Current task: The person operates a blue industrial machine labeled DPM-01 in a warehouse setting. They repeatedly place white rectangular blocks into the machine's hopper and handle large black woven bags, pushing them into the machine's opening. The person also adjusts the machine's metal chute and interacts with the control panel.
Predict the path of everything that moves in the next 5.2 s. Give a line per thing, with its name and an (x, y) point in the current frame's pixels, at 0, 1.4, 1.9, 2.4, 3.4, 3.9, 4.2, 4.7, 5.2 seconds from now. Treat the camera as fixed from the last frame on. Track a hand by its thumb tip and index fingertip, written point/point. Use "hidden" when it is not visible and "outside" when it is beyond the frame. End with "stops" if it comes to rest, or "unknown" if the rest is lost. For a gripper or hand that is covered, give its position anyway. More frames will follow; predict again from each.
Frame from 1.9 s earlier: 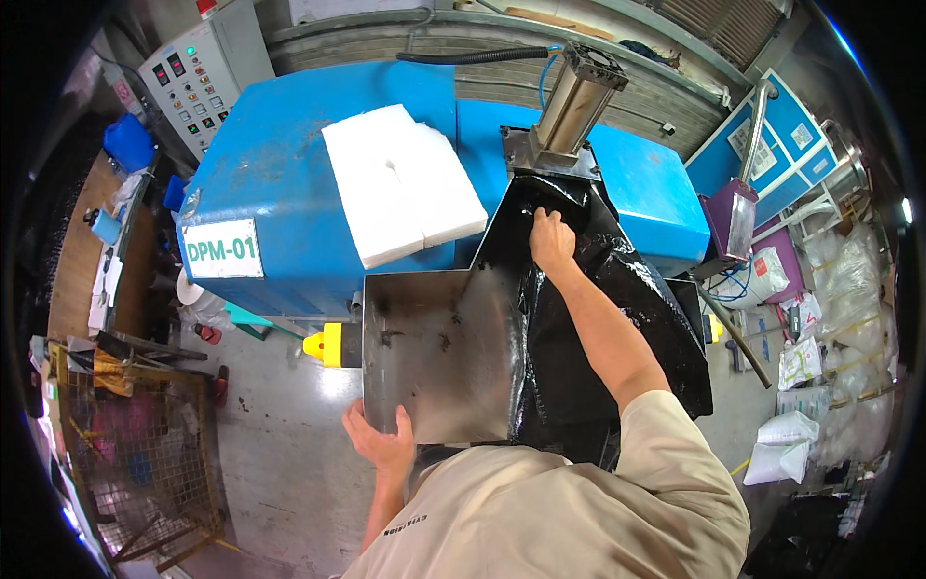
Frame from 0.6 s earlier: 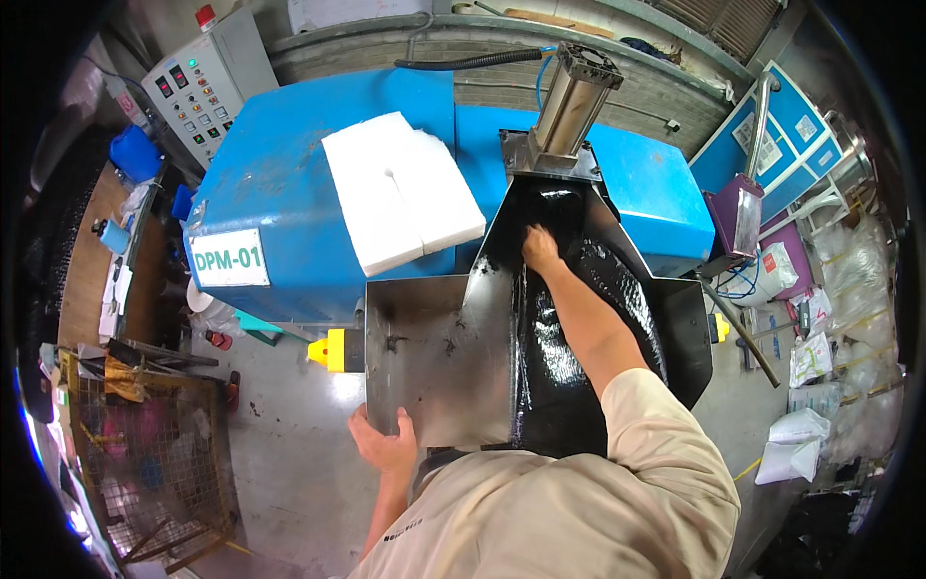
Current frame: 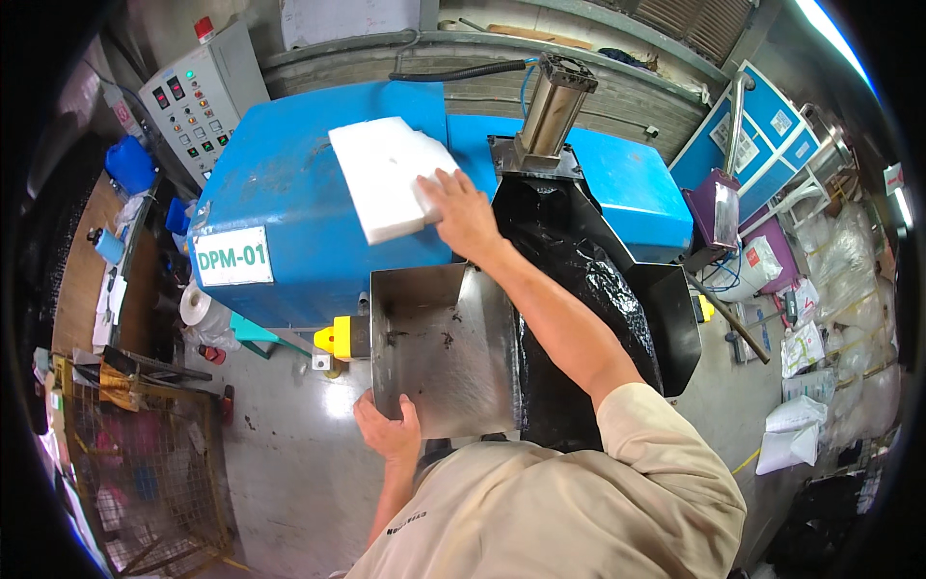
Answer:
white foam block: (394, 178) (642, 204) (376, 170) (376, 170) (376, 170) hidden hidden hidden hidden
left hand: (400, 401)/(371, 392) (404, 403)/(371, 390) (398, 404)/(372, 385) (367, 449)/(363, 453) (512, 516)/(513, 507) (544, 508)/(556, 505) (545, 497)/(554, 496) (505, 505)/(495, 493) (538, 521)/(526, 516)
right hand: (442, 219)/(428, 177) (655, 296)/(657, 266) (395, 262)/(379, 262) (519, 492)/(504, 495) outside/(509, 572) (474, 556)/(471, 540) stops

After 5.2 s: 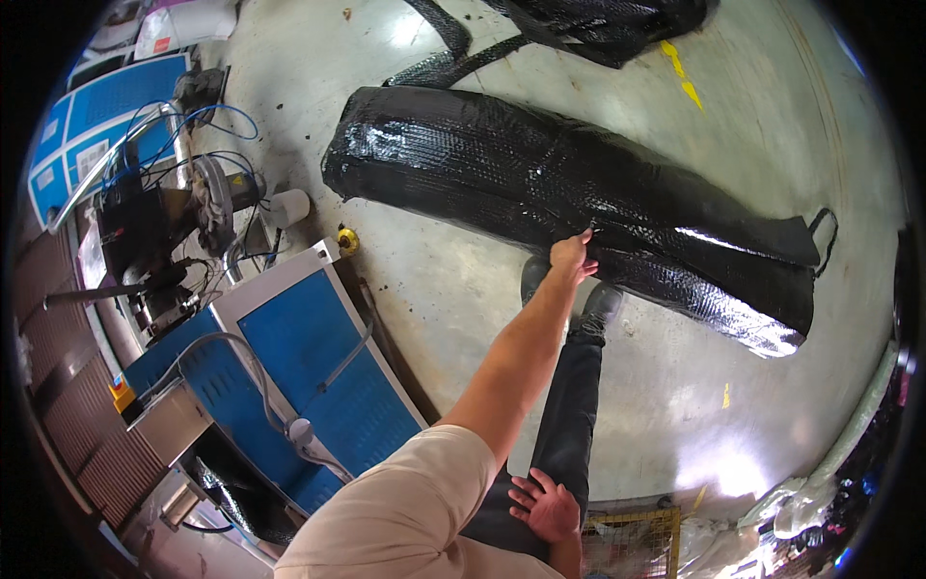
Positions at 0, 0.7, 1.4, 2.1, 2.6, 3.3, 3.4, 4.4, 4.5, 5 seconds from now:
large roll of black plastic sheeting: (572, 203) (608, 226) (583, 272) (611, 315) (618, 316) (617, 308) (610, 300) (614, 312) (614, 312) (586, 298)
left hand: (585, 229)/(580, 241) (529, 303)/(527, 305) (461, 326)/(451, 322) (667, 394)/(665, 389) (656, 339)/(655, 322) (576, 389)/(581, 386) (576, 386)/(584, 384) (624, 372)/(624, 359) (625, 376)/(618, 364) (513, 320)/(492, 291)
right hand: (564, 486)/(531, 472) (630, 357)/(664, 331) (636, 388)/(633, 383) (564, 403)/(565, 402) (552, 430)/(551, 426) (669, 373)/(684, 377) (665, 379)/(679, 387) (622, 419)/(621, 426) (620, 424)/(621, 429) (614, 433)/(616, 439)

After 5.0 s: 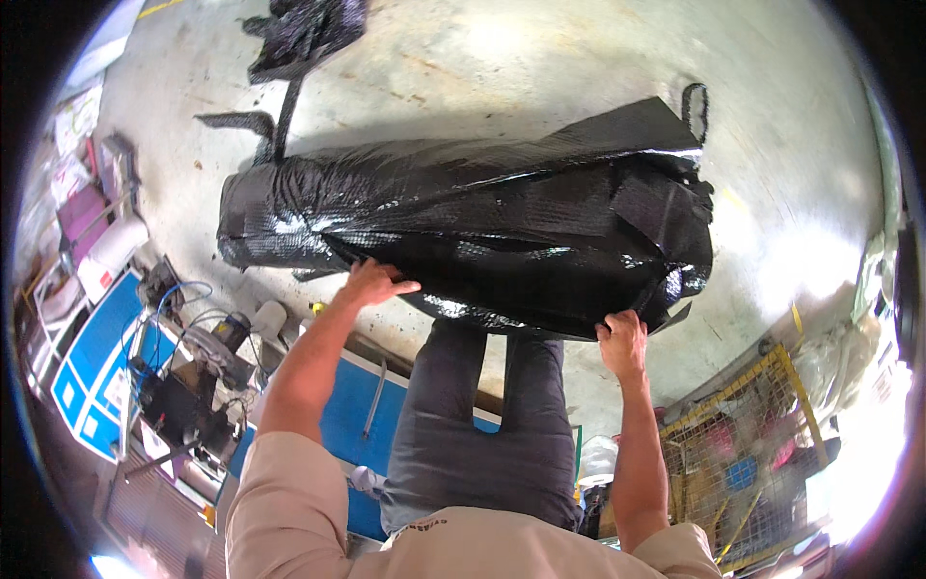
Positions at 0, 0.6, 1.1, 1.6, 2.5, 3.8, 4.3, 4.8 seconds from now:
large roll of black plastic sheeting: (470, 224) (429, 230) (443, 217) (429, 209) (432, 217) (427, 232) (427, 236) (406, 243)
left hand: (418, 291)/(397, 279) (386, 238)/(380, 245) (522, 240)/(514, 239) (402, 208)/(386, 178) (422, 244)/(434, 226) (305, 263)/(292, 264) (309, 259)/(320, 269) (289, 291)/(300, 294)
right hand: (600, 326)/(608, 329) (690, 257)/(712, 256) (594, 288)/(610, 256) (450, 213)/(464, 182) (440, 225)/(444, 227) (455, 230)/(469, 238) (457, 225)/(475, 232) (468, 226)/(485, 231)

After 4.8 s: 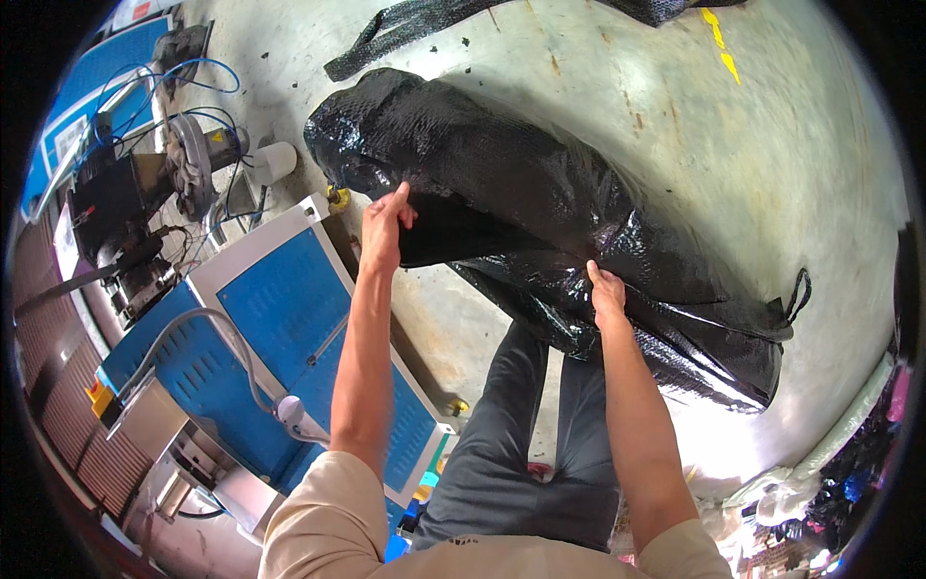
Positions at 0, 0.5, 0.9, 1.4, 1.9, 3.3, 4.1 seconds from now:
large roll of black plastic sheeting: (550, 239) (572, 245) (591, 252) (593, 248) (588, 246) (651, 296) (664, 317)
left hand: (396, 182)/(405, 196) (549, 211)/(556, 200) (554, 231)/(585, 167) (555, 247)/(576, 177) (542, 223)/(584, 179) (546, 186)/(587, 151) (621, 333)/(630, 313)
right hand: (589, 259)/(589, 270) (585, 254)/(589, 256) (581, 262)/(580, 256) (585, 271)/(576, 259) (577, 270)/(573, 261) (659, 392)/(666, 394) (621, 389)/(622, 383)

